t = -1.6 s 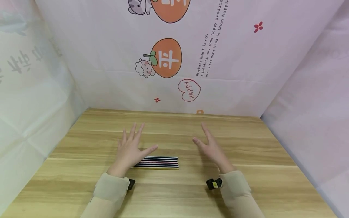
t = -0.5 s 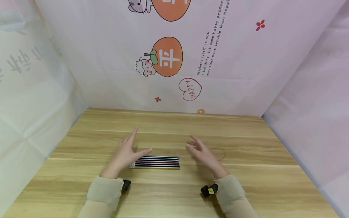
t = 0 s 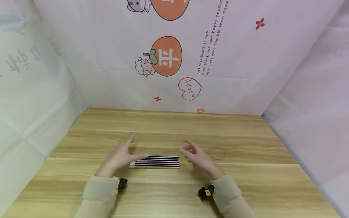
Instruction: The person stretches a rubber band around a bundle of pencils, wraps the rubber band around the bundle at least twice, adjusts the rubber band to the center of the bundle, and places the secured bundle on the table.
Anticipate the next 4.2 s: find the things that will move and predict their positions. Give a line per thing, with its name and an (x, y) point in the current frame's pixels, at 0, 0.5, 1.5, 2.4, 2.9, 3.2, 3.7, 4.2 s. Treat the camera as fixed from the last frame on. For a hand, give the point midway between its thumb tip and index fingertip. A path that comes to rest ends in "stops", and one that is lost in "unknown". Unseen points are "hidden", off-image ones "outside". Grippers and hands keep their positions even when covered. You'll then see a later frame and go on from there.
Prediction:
left hand: (144, 143) (144, 149) (144, 159) (144, 162) stops
right hand: (186, 145) (182, 149) (176, 157) (176, 162) (176, 164) stops

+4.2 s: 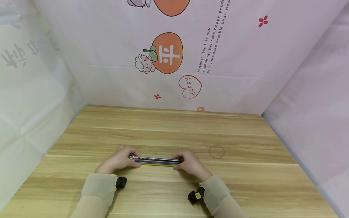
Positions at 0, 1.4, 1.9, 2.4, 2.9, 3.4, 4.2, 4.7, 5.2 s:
bundle of striped pencils: (156, 161) (160, 153) (164, 149) (167, 151) (168, 150) stops
left hand: (143, 163) (147, 159) (155, 152) (160, 153) (162, 149) (166, 151) stops
right hand: (175, 165) (179, 156) (180, 150) (180, 148) (184, 146) (184, 145) (190, 142) (203, 137) (207, 143)

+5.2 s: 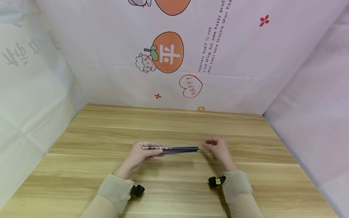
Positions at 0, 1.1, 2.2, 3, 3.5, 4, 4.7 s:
tan rubber band: hidden hidden (198, 149) (193, 142) (185, 143) (184, 147) (191, 150)
right hand: (207, 143) (214, 153) (203, 149) (195, 139) (185, 145) (183, 148) (188, 138)

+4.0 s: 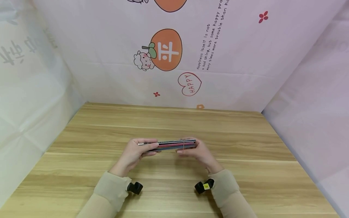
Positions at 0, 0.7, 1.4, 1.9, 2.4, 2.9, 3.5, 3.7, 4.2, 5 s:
bundle of striped pencils: (167, 145) (174, 150) (172, 141) (170, 140) (171, 144) (171, 150) (173, 155) (174, 153) (171, 142) (169, 140)
tan rubber band: (183, 145) (190, 148) (187, 137) (189, 136) (191, 137) (188, 146) (191, 153) (191, 150) (188, 139) (186, 135)
left hand: (161, 143) (167, 148) (164, 141) (163, 139) (164, 143) (166, 148) (167, 152) (167, 151) (163, 141) (161, 138)
right hand: (182, 146) (187, 136) (200, 130) (194, 130) (187, 136) (185, 142) (187, 142) (187, 139) (194, 132) (198, 131)

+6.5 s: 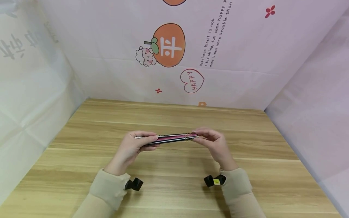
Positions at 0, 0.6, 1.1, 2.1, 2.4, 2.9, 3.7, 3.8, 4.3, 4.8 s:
bundle of striped pencils: (168, 139) (171, 143) (171, 141) (173, 146) (173, 147) (173, 147) (173, 148) (173, 150) (174, 149) (175, 143)
tan rubber band: (188, 137) (187, 142) (185, 140) (184, 146) (182, 148) (181, 147) (180, 150) (179, 151) (179, 150) (178, 143)
left hand: (161, 137) (165, 140) (163, 138) (169, 143) (171, 145) (169, 144) (171, 146) (173, 147) (172, 144) (164, 138)
right hand: (198, 136) (188, 142) (190, 141) (183, 149) (178, 150) (180, 149) (176, 151) (174, 151) (178, 152) (189, 145)

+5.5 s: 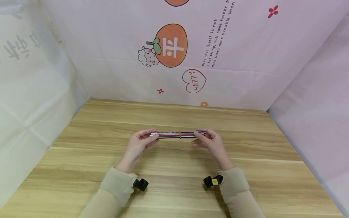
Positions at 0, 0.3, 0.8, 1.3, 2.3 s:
right hand: (199, 131) (201, 128) (204, 129) (204, 133) (200, 141)

